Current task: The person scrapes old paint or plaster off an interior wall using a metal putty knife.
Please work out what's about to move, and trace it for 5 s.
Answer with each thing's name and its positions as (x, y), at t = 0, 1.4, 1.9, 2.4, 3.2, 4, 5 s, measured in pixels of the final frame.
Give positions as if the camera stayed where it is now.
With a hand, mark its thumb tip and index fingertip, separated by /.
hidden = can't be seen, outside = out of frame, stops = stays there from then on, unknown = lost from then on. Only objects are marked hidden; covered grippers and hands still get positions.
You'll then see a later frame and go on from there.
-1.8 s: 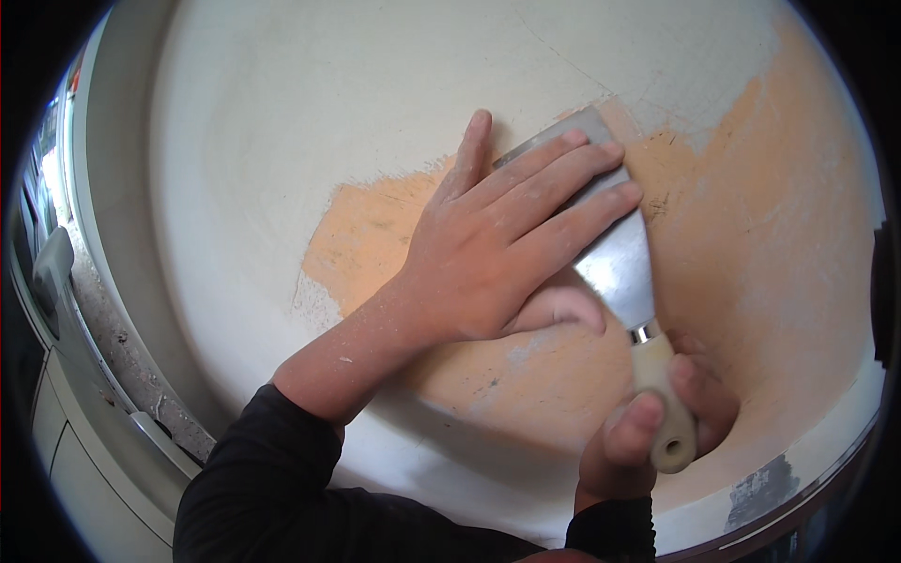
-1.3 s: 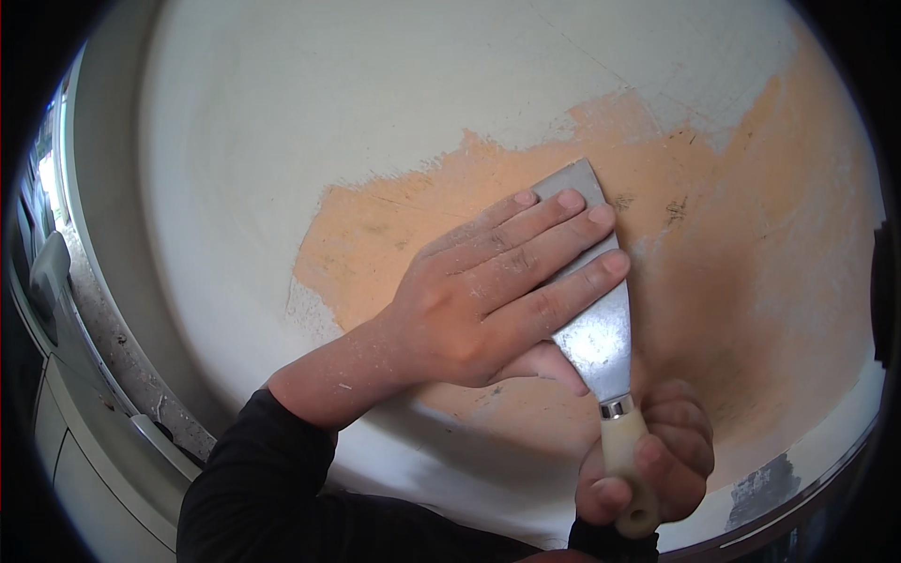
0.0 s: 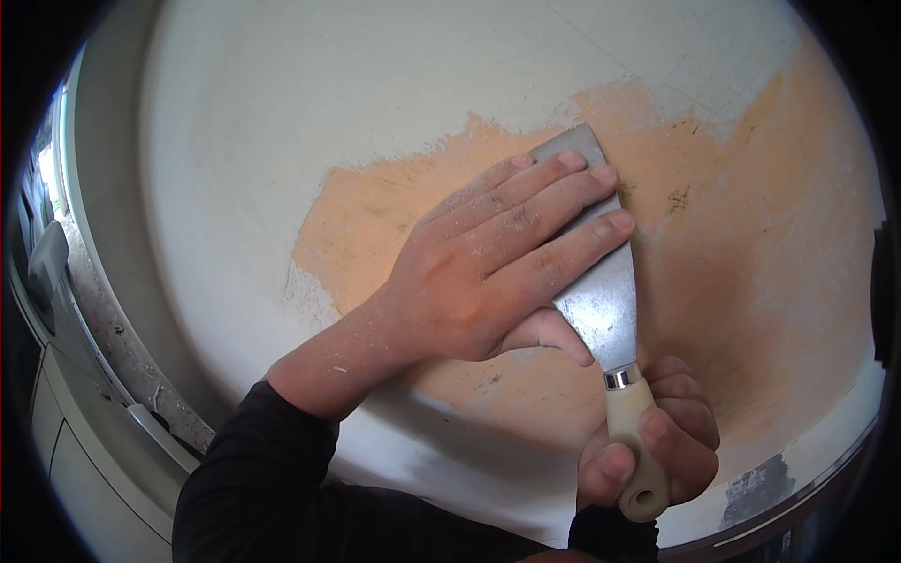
metal putty knife with cream handle: (604, 318) (618, 313) (618, 295) (606, 328) (598, 308) (605, 309) (613, 296)
left hand: (587, 370)/(603, 210) (595, 364)/(612, 203) (594, 359)/(610, 197) (584, 371)/(603, 214) (582, 364)/(591, 207) (586, 355)/(595, 190) (586, 353)/(601, 186)
right hand: (600, 453)/(652, 425) (617, 450)/(677, 416) (607, 445)/(669, 413) (605, 459)/(661, 426) (600, 447)/(653, 417) (608, 433)/(668, 403) (605, 429)/(666, 404)

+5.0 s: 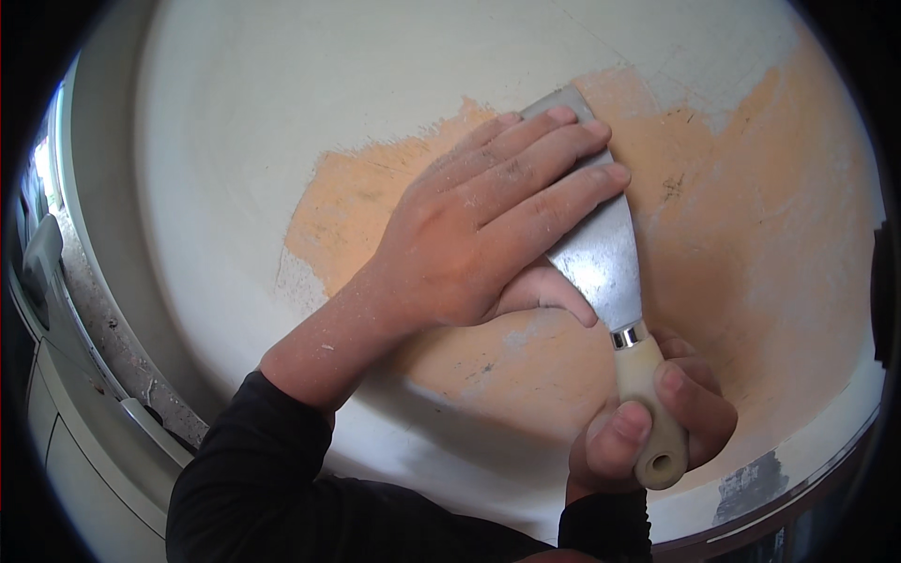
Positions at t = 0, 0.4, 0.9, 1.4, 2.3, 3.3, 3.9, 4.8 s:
metal putty knife with cream handle: (604, 279) (591, 293) (594, 290) (591, 270) (420, 429) (466, 481) (454, 483) (488, 502)
left hand: (578, 338)/(591, 170) (572, 349)/(585, 191) (573, 346)/(579, 183) (575, 328)/(574, 165) (135, 363)/(119, 339) (482, 187)/(536, 77) (294, 383)/(297, 359) (248, 203)/(212, 169)
right hand: (598, 415)/(660, 390) (585, 432)/(643, 405) (600, 417)/(654, 391) (601, 406)/(663, 378) (467, 472)/(481, 456) (481, 509)/(497, 500) (478, 509)/(493, 496) (495, 541)/(512, 521)

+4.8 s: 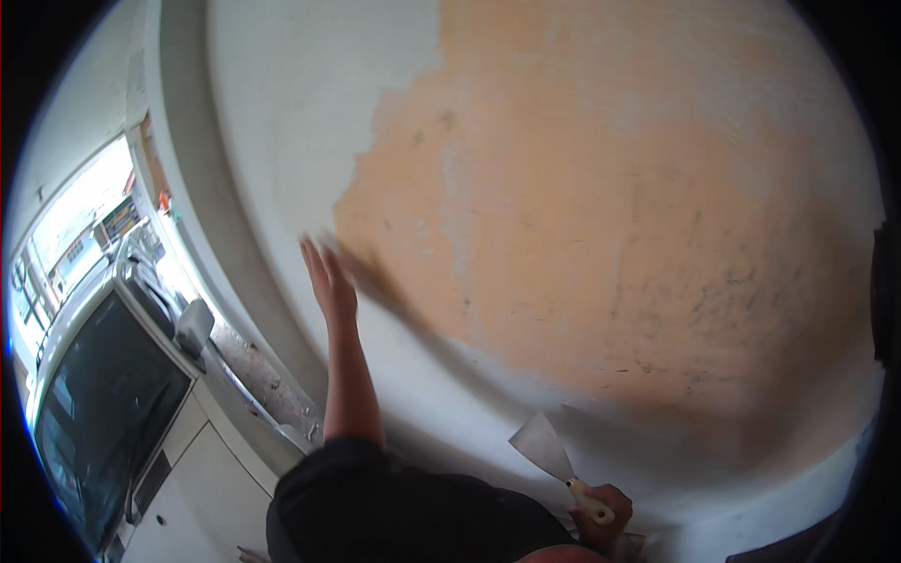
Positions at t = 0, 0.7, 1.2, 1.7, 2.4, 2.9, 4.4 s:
metal putty knife with cream handle: (562, 469) (647, 500) (633, 502) (645, 457) (534, 294) (454, 226) (395, 222)
left hand: (328, 248)/(307, 237) (580, 390)/(543, 325) (514, 319)/(491, 247) (509, 400)/(478, 353) (470, 339)/(457, 318) (471, 261)/(458, 169) unknown
right hand: (564, 512)/(590, 493) (659, 541)/(669, 518) (629, 536)/(647, 513) (658, 489)/(682, 459) (563, 352)/(590, 330) (481, 286)/(466, 241) (425, 285)/(410, 247)

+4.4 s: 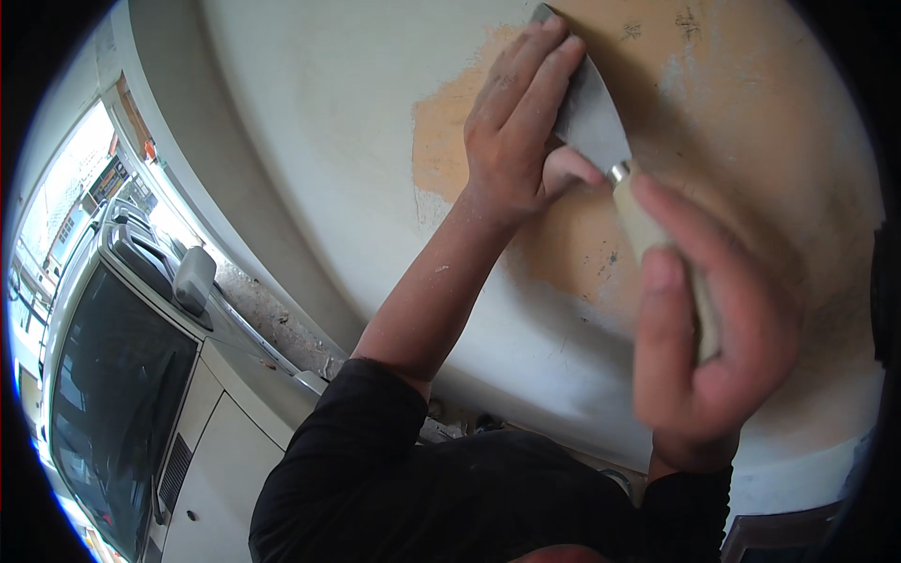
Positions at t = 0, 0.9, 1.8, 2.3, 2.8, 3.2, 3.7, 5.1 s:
metal putty knife with cream handle: (608, 148) (610, 127) (602, 125) (601, 141) (597, 143) (588, 147) (586, 148) (573, 129)
right hand: (663, 268)/(638, 198) (684, 237)/(646, 174) (683, 228)/(645, 171) (682, 233)/(648, 178) (678, 234)/(641, 187) (663, 239)/(632, 188) (658, 249)/(630, 198) (658, 224)/(621, 187)

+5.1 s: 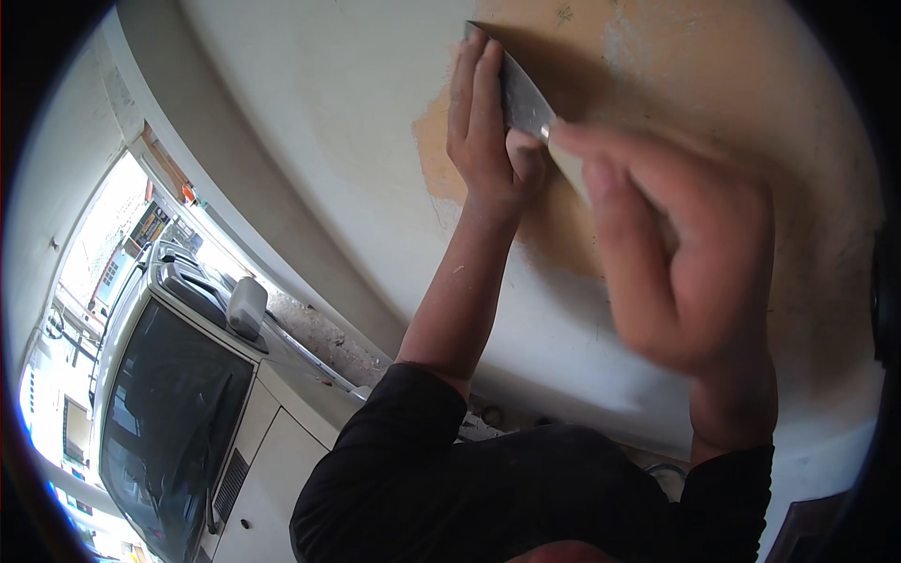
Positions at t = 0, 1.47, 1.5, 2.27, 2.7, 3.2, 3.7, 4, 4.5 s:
metal putty knife with cream handle: (538, 118) (538, 126) (536, 134) (534, 131) (530, 131) (530, 132) (528, 145) (525, 129) (518, 125)
left hand: (545, 133)/(491, 47) (549, 145)/(499, 57) (549, 145)/(499, 57) (544, 151)/(498, 60) (535, 151)/(497, 60) (538, 140)/(492, 58) (529, 140)/(495, 56) (521, 138)/(489, 54) (510, 121)/(477, 54)
right hand: (621, 183)/(581, 157) (620, 191)/(581, 156) (617, 196)/(578, 162) (609, 190)/(573, 165) (607, 199)/(572, 165) (602, 195)/(567, 170) (589, 217)/(563, 188) (587, 200)/(563, 172) (582, 182)/(560, 161)

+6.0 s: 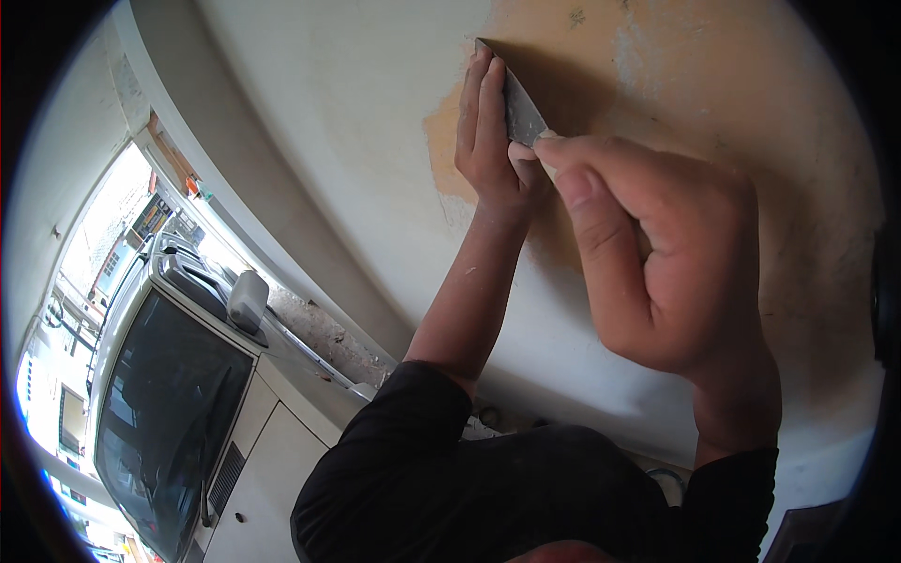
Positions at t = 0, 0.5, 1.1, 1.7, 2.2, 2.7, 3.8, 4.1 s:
metal putty knife with cream handle: (534, 128) (528, 140) (529, 129) (537, 132) (527, 137) (563, 106) (596, 101) (604, 100)
left hand: (530, 139)/(494, 59) (531, 133)/(488, 61) (529, 129)/(490, 64) (538, 139)/(497, 67) (539, 137)/(497, 66) (596, 117)/(531, 37) (613, 116)/(553, 31) (616, 119)/(554, 31)
right hand: (596, 183)/(576, 169) (586, 187)/(565, 165) (593, 171)/(564, 156) (595, 184)/(569, 163) (588, 165)/(552, 152) (651, 151)/(607, 126) (688, 142)/(643, 119) (687, 144)/(658, 111)

